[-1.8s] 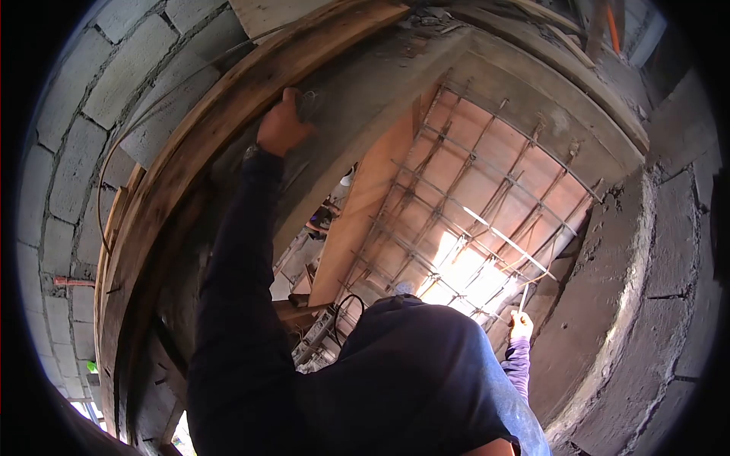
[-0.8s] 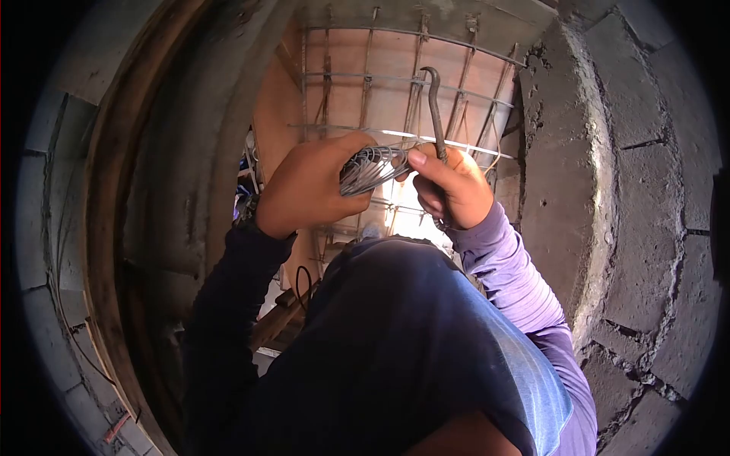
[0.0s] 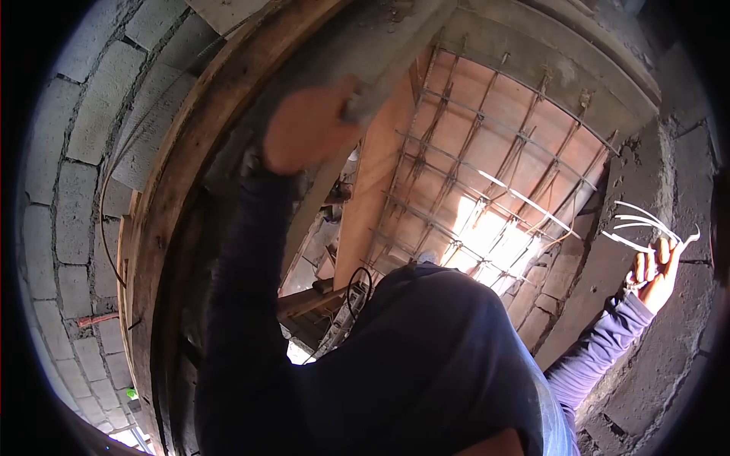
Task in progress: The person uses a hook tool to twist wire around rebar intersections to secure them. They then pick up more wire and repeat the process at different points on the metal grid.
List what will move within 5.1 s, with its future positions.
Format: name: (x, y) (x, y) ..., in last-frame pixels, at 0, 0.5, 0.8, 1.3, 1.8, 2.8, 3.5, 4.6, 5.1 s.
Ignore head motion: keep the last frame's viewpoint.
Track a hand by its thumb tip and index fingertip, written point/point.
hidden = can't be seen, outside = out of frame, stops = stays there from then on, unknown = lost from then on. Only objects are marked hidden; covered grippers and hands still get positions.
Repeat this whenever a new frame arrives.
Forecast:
steel rebar tying hook: (673, 255) (597, 237) (568, 244) (559, 246) (557, 235) (602, 246) (557, 229) (544, 224) (554, 237)
bundle of gray tie wires: (355, 105) (306, 96) (306, 96) (306, 96) (306, 96) (306, 96) hidden hidden hidden
folded tie wire piece: (639, 226) (549, 248) (541, 239) (528, 253) (519, 246) (562, 258) (514, 246) (537, 237) (523, 236)
left hand: (358, 128)/(363, 90) (491, 216)/(493, 167) (533, 271)/(539, 246) (525, 271)/(528, 253) (513, 256)/(515, 247) (283, 128)/(278, 122) (482, 235)/(491, 218) (535, 238)/(534, 240) (502, 220)/(500, 228)
right hand: (675, 246)/(668, 246) (585, 246)/(572, 245) (546, 250)/(540, 252) (536, 252)/(530, 253) (530, 245)/(528, 247) (595, 242)/(588, 239) (535, 248)/(537, 244) (540, 238)/(538, 235) (546, 245)/(543, 246)

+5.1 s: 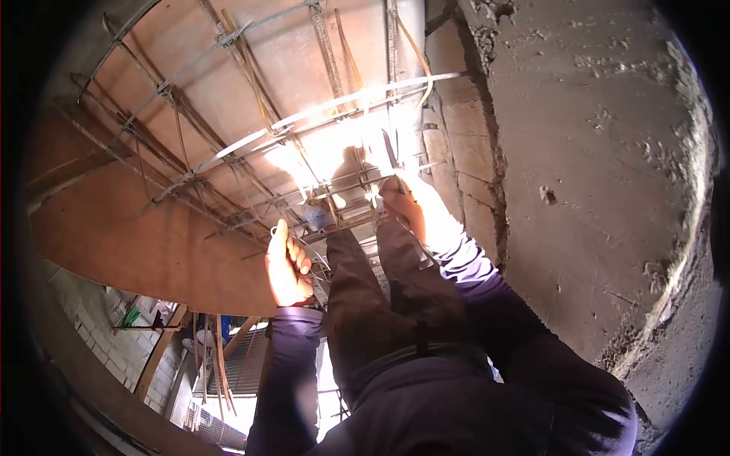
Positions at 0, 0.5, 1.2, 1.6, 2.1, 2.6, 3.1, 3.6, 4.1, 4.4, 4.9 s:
steel rebar tying hook: (392, 162) (355, 212) (380, 208) (371, 200) (368, 192) (365, 180) (384, 174) (389, 93) (365, 74) (366, 72) (398, 136)
folded tie wire piece: (331, 222) (343, 230) (362, 225) (352, 215) (347, 216) (348, 212) (367, 201) (361, 111) stops
left hand: (280, 226)/(289, 244) (337, 230)/(354, 241) (358, 233)/(363, 237) (343, 217)/(354, 218) (345, 226)/(346, 225) (349, 225)/(349, 222) (357, 206)/(360, 208) (325, 148)/(323, 145) (327, 137)/(326, 131) (347, 129)/(352, 127) (348, 119)/(348, 116)
right hand: (387, 196)/(383, 200) (354, 228)/(358, 225) (372, 219)/(380, 222) (361, 218)/(374, 221) (357, 213)/(378, 215) (358, 207)/(376, 218) (382, 180)/(381, 201) (380, 109)/(376, 102) (362, 92)/(364, 94) (356, 89)/(369, 97) (399, 145)/(395, 139)

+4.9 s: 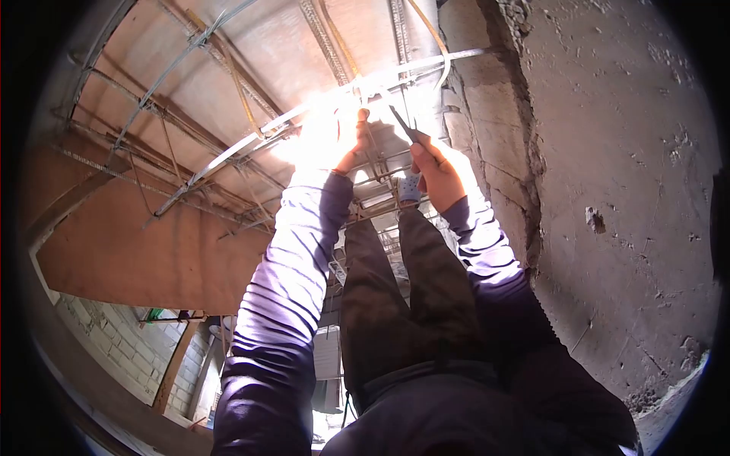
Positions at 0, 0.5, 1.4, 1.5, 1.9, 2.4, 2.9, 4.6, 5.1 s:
steel rebar tying hook: (411, 133) (404, 132) (411, 125) (411, 124) (412, 121) (406, 138) (397, 161) (379, 137) (404, 121)
folded tie wire piece: (363, 100) (360, 100) (362, 100) (361, 100) (360, 99) (356, 101) (363, 111) (344, 95) (349, 97)
left hand: (349, 113)/(350, 109) (349, 99)/(352, 103) (346, 102)/(365, 94) (345, 100)/(360, 94) (337, 95)/(349, 94) (352, 118)/(355, 111) (374, 120)/(385, 114) (339, 28)/(328, 35) (341, 26)/(322, 33)
right hand: (411, 145)/(407, 136) (405, 142)/(409, 130) (411, 127)/(415, 143) (409, 127)/(411, 140) (415, 123)/(408, 136) (420, 133)/(395, 142) (404, 153)/(395, 149) (381, 169)/(387, 181) (415, 137)/(423, 140)

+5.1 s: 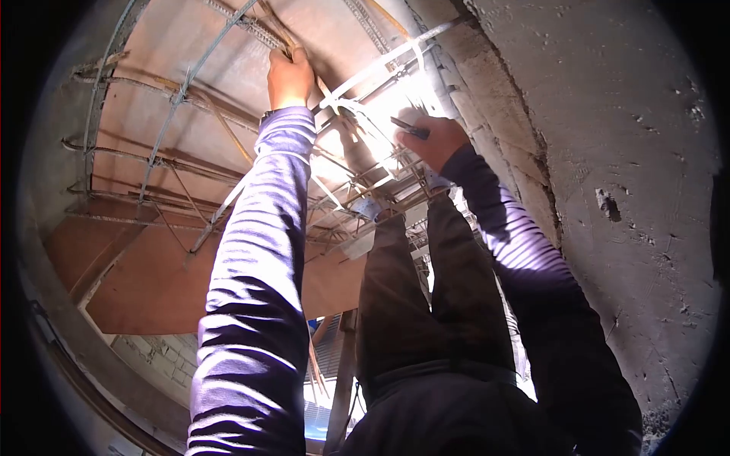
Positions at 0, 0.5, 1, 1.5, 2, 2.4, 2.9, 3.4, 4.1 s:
steel rebar tying hook: (390, 121) (401, 120) (398, 126) (393, 116) (360, 131) (348, 147) (306, 154) (320, 148) (313, 162)
folded tie wire piece: (340, 105) (345, 105) (353, 104) (349, 103) (343, 105) (309, 109) (305, 116) (327, 112) (333, 118)
left hand: (298, 45)/(286, 55) (334, 158)/(336, 155) (374, 120)/(378, 121) (389, 108)/(398, 111) (367, 108)/(372, 112) (303, 153)/(312, 153) (309, 54)/(301, 59) stops
right hand: (403, 135)/(416, 135) (406, 136)/(416, 142) (415, 132)/(410, 145) (414, 133)/(413, 129) (362, 169)/(377, 155) (352, 122)/(326, 164) (325, 129)/(293, 144) (321, 161)/(303, 194) (298, 174)/(300, 194)

